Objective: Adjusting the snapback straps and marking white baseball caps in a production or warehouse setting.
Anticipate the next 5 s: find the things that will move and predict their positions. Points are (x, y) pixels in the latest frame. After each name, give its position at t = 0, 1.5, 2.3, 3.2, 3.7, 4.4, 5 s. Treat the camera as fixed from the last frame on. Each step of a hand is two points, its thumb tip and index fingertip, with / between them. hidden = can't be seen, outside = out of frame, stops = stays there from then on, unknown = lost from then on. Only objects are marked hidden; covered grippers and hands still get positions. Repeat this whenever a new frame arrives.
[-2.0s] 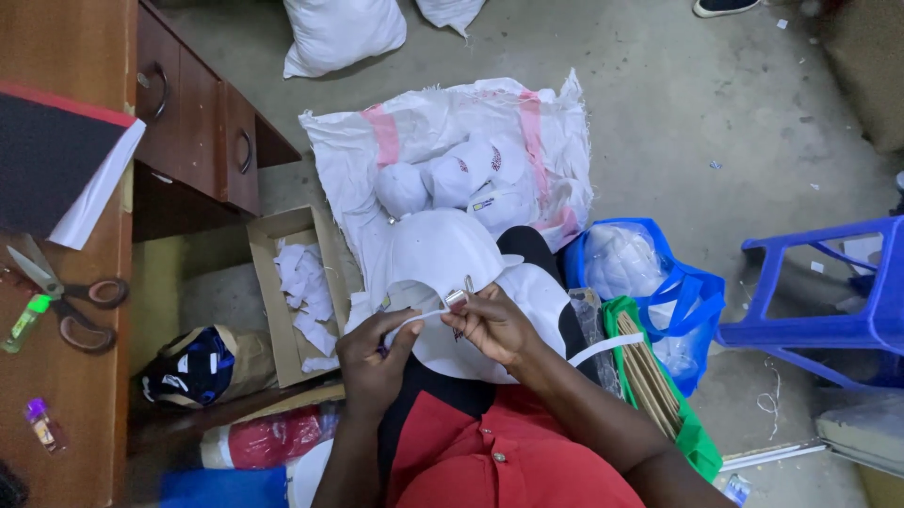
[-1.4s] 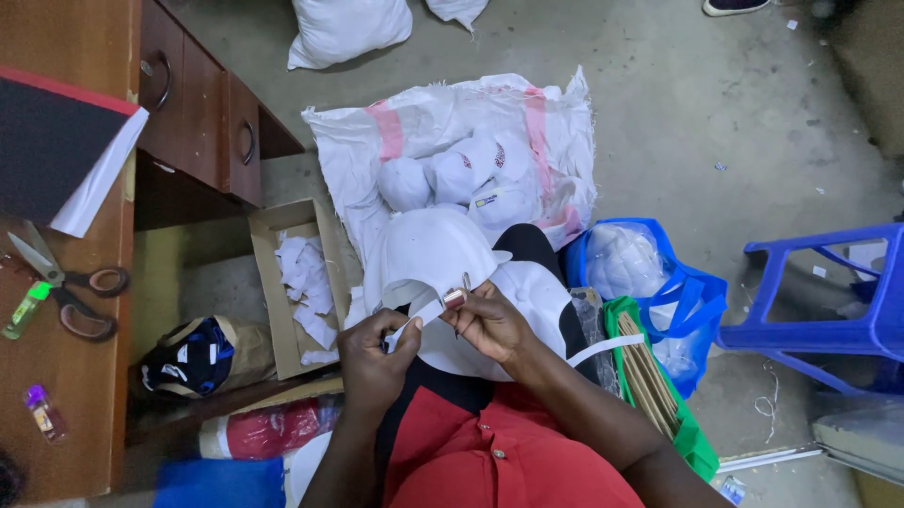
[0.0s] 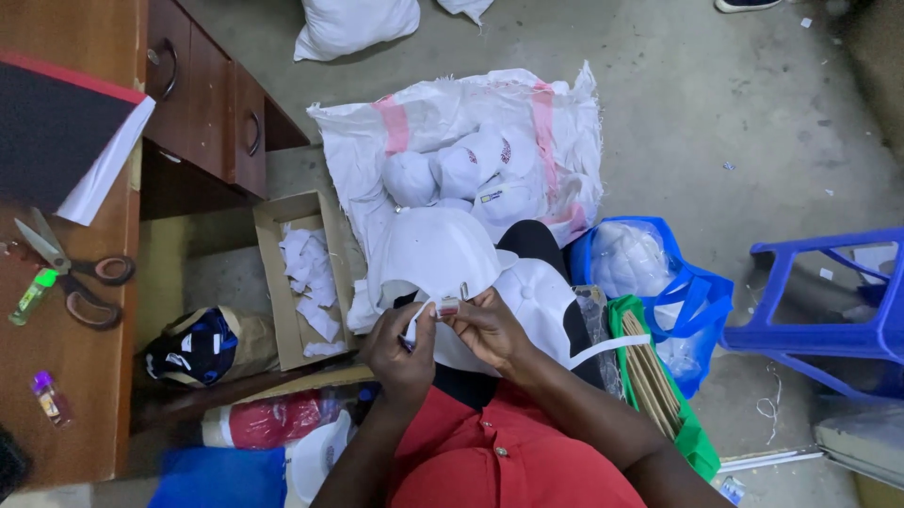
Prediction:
white baseball cap with logo: (438, 257) (452, 252) (446, 258) (439, 268) (460, 267) (468, 264) (469, 267)
left hand: (429, 305)/(427, 303) (430, 314)/(449, 318) (448, 317)/(452, 308) (429, 321)/(429, 316) (416, 327)/(419, 329) (422, 319)/(418, 322) (429, 321)/(420, 325)
right hand: (445, 308)/(444, 288) (462, 292)/(463, 277) (440, 308)/(441, 295) (448, 320)/(444, 260) (452, 328)/(461, 250) (479, 328)/(488, 276) (489, 325)/(499, 287)

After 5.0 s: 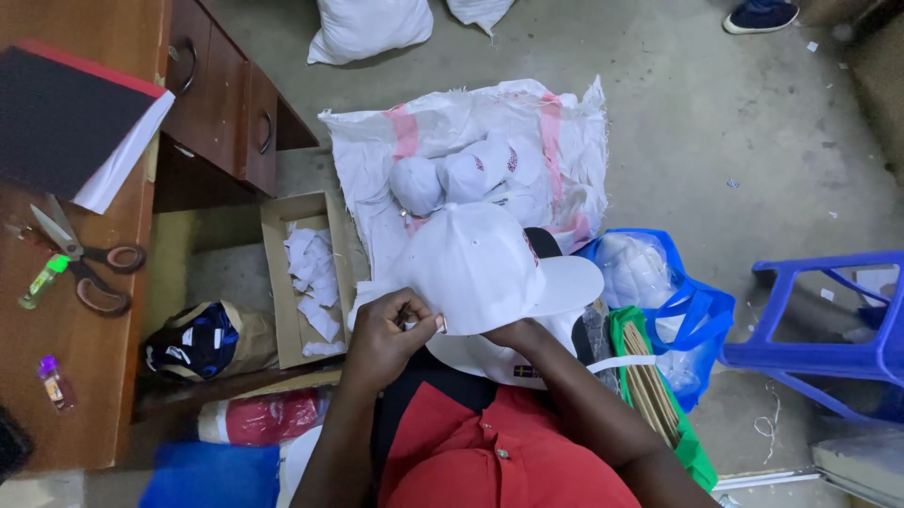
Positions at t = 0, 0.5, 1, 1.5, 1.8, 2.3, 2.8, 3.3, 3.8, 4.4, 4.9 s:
white baseball cap with logo: (477, 268) (473, 262) (471, 261) (451, 266) (457, 263) (469, 264) (474, 268) (475, 265) (461, 265) stops
purple thread snips: (407, 319) (402, 323) (398, 328) (393, 333) (403, 336) hidden hidden hidden hidden hidden hidden
left hand: (438, 319)/(429, 323) (437, 306)/(430, 317) (428, 314)/(435, 323) (435, 321)/(426, 334) (429, 319)/(425, 330) (425, 318)/(425, 331) (432, 312)/(428, 332) (443, 312)/(436, 323) (443, 307)/(443, 322) (440, 316)/(440, 314) (447, 325)/(448, 320)
right hand: (495, 327)/(505, 290) (469, 305)/(478, 277) (456, 303)/(463, 286) (450, 313)/(457, 308) (454, 319)/(460, 309) (461, 322)/(464, 314) (460, 323)/(464, 308) (460, 334)/(464, 311) (456, 324)/(461, 305) (450, 325)/(457, 308) (449, 329)/(455, 304)

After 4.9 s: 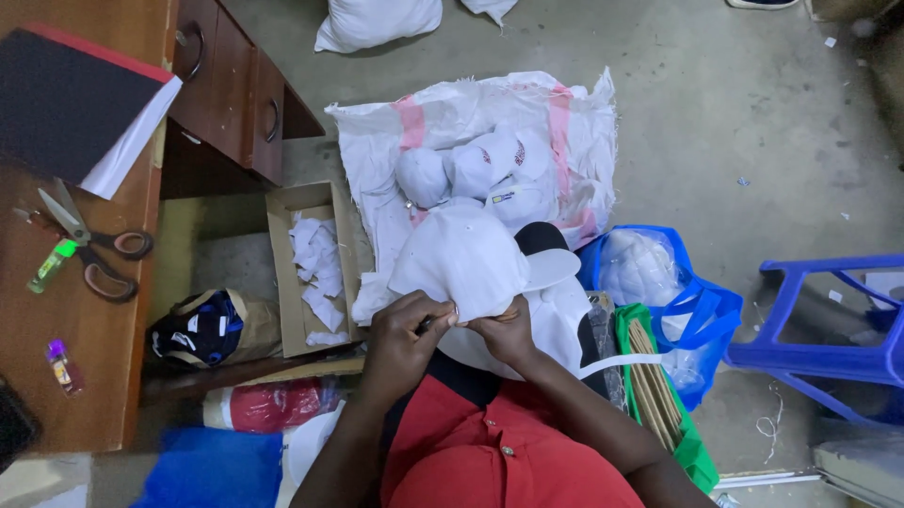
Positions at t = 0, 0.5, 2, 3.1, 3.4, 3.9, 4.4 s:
white baseball cap with logo: (466, 261) (466, 257) (464, 260) (463, 249) (463, 274) (499, 331) (419, 281)
left hand: (455, 315)/(456, 310) (457, 317)/(453, 294) (452, 302)/(453, 305) (452, 291)/(451, 287) (388, 282)/(388, 279) (426, 293)/(434, 284) (343, 294)/(346, 297)
right hand: (455, 319)/(462, 295) (470, 311)/(473, 294) (463, 316)/(466, 298) (466, 301)/(470, 280) (473, 296)/(477, 287) (520, 265)/(506, 244) (454, 342)/(469, 262)

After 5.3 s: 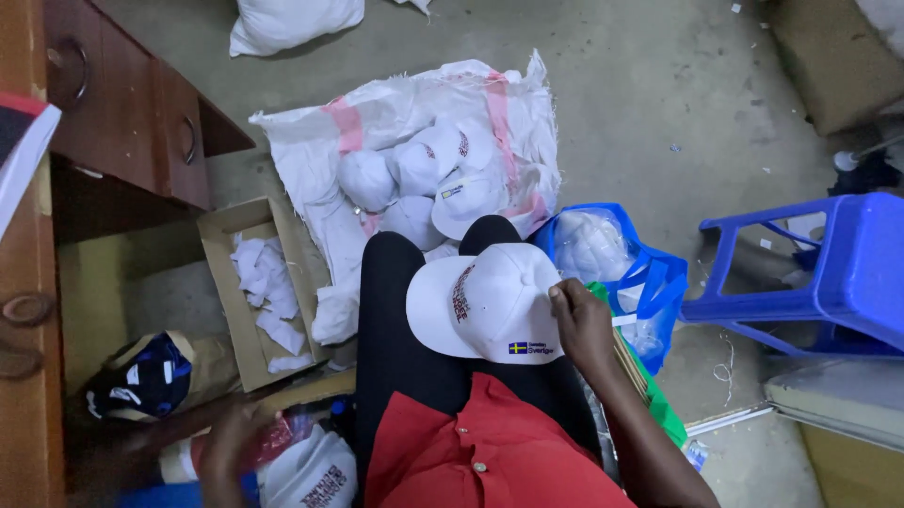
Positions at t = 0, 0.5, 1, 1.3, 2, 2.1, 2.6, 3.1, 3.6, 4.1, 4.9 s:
white baseball cap with logo: (494, 303) (506, 291) (429, 321) (427, 307) (414, 340) (410, 339) (417, 339) (418, 346) (423, 344) (430, 340) (438, 337)
purple-topped lighter: outside outside outside outside (103, 363) (120, 354) (386, 328) (382, 313) (395, 316) (400, 319) (404, 319)
left hand: (277, 411)/(276, 401) (526, 295)/(508, 261) (391, 271)/(379, 251) (28, 407)/(23, 384) unknown
right hand: (554, 289)/(552, 304) (495, 375)/(529, 391) (501, 315)/(502, 300) (502, 330)/(497, 296) (490, 321)/(479, 291) (490, 320)/(478, 293) (500, 314)/(488, 287) (501, 320)/(488, 292) (503, 321)/(492, 287) (508, 320)/(498, 286) (509, 340)/(507, 306)

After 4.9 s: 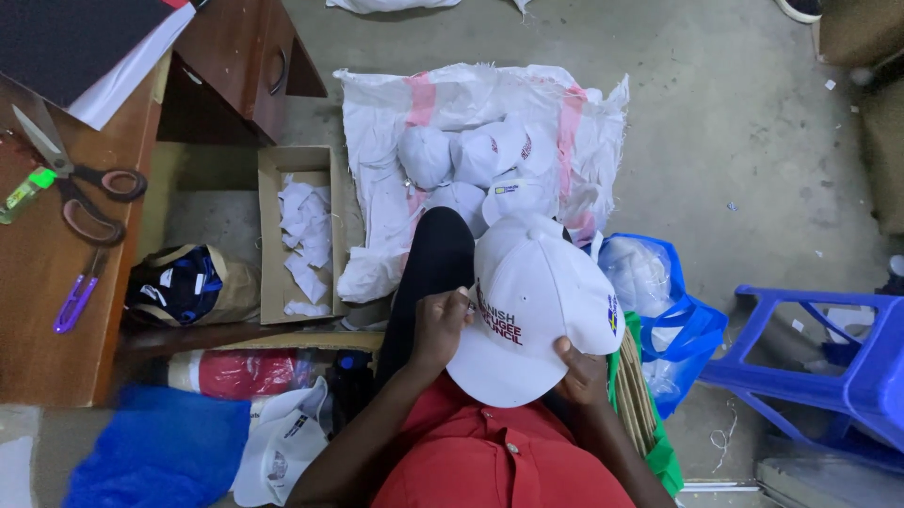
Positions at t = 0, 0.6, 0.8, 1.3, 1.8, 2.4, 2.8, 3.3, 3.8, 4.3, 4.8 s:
white baseball cap with logo: (534, 310) (528, 295) (517, 305) (515, 306) (499, 307) (502, 313) (510, 312) (512, 312) (520, 312) (528, 304) (533, 300)
purple-topped lighter: (462, 294) (184, 256) (23, 285) stops
green lighter: (27, 193) (27, 193) (27, 193) (40, 180) (413, 310) (443, 304) (449, 308) (455, 308) (468, 313) (475, 311) (484, 319)
left hand: (465, 291)/(468, 323) (194, 267)/(184, 250) (23, 281)/(18, 287) (47, 186)/(35, 201) (409, 314)/(415, 311) (443, 294)/(448, 322) (450, 293)/(453, 326) (456, 295)/(458, 331) (465, 300)/(466, 335) (468, 297)/(472, 332) (482, 304)/(479, 340)
right hand: (562, 340)/(568, 306) (562, 325)/(569, 294) (554, 323)/(556, 278) (553, 324)/(550, 282) (533, 312)/(536, 280) (545, 317)/(544, 287) (548, 316)/(551, 283) (549, 315)/(551, 282) (550, 320)/(552, 289) (548, 329)/(553, 299) (553, 327)/(558, 298)

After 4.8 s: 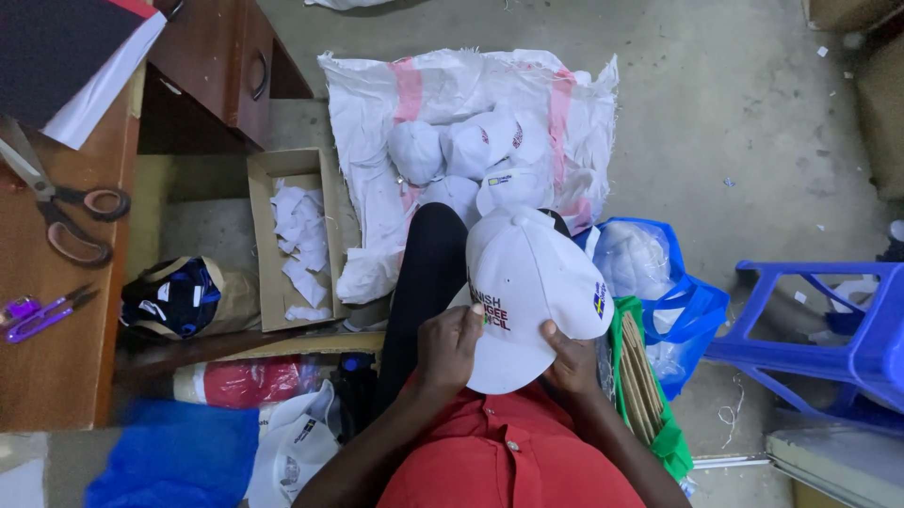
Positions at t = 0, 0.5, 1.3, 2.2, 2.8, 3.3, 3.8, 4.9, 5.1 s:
white baseball cap with logo: (530, 296) (512, 305) (498, 316) (483, 319) (516, 257) (459, 287) (490, 240) (499, 245) (501, 246)
green lighter: (482, 319) (468, 313) (75, 346) (50, 371) stops
left hand: (478, 304)/(478, 339) (459, 290)/(468, 325) (82, 352)/(40, 346) (465, 314)/(487, 289) (540, 339)/(534, 266) (403, 294)/(448, 285) (482, 327)/(483, 324) (489, 307)/(487, 289) (490, 306)/(488, 289)
right hand: (552, 322)/(556, 292) (555, 305)/(542, 278) (554, 301)/(525, 286) (541, 280)/(505, 284) (478, 318)/(480, 309) (505, 295)/(440, 285) (520, 262)/(507, 258) (496, 279)/(495, 274) (496, 282)/(496, 279)

